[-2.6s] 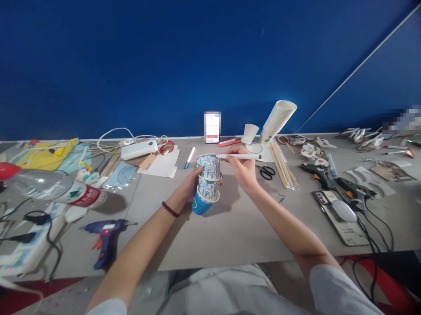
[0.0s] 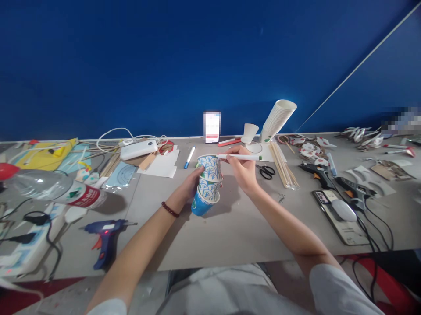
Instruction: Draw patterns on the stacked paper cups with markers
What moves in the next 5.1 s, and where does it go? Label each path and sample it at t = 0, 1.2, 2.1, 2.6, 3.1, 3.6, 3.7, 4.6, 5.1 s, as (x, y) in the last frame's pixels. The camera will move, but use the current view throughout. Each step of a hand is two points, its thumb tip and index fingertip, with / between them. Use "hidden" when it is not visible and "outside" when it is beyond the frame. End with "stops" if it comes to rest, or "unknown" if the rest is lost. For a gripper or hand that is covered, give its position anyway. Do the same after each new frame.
stacked blue and white patterned paper cups: (207, 186) (207, 185) (203, 183) (202, 183) (198, 183) (207, 181) (209, 181) (216, 181) (215, 182)
white marker with green end: (240, 157) (240, 156) (249, 151) (245, 148) (235, 156) (238, 154) (238, 154) (238, 157) (235, 153)
left hand: (204, 167)/(220, 167) (203, 165)/(221, 165) (198, 160)/(218, 163) (198, 160)/(215, 164) (197, 164)/(212, 166) (201, 159)/(205, 163) (196, 159)/(197, 158) (198, 169)/(201, 169) (202, 163)/(203, 159)
right hand: (228, 157)/(227, 156) (229, 155)/(228, 156) (238, 148)/(237, 150) (236, 144)/(232, 144) (221, 156)/(221, 150) (223, 158)/(221, 153) (225, 158)/(223, 154) (232, 164)/(229, 161) (227, 151)/(221, 148)

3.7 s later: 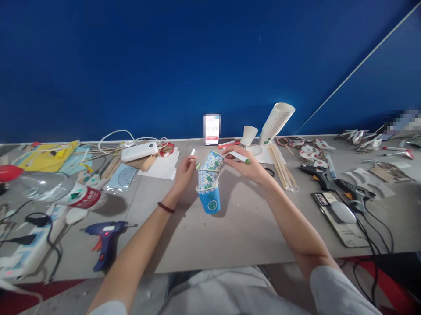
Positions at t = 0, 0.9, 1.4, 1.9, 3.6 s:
white marker with green end: (238, 156) (238, 159) (235, 155) (225, 164) (202, 152)
green marker cap: (197, 166) (199, 164) (200, 162) (207, 165) (196, 158)
left hand: (196, 161)/(197, 160) (198, 170)/(201, 171) (202, 165)/(203, 161) (207, 167)/(208, 163) unknown
right hand: (225, 160)/(223, 156) (232, 166)/(229, 163) (226, 153)/(221, 150) (217, 166)/(218, 165) (246, 139)/(245, 137)

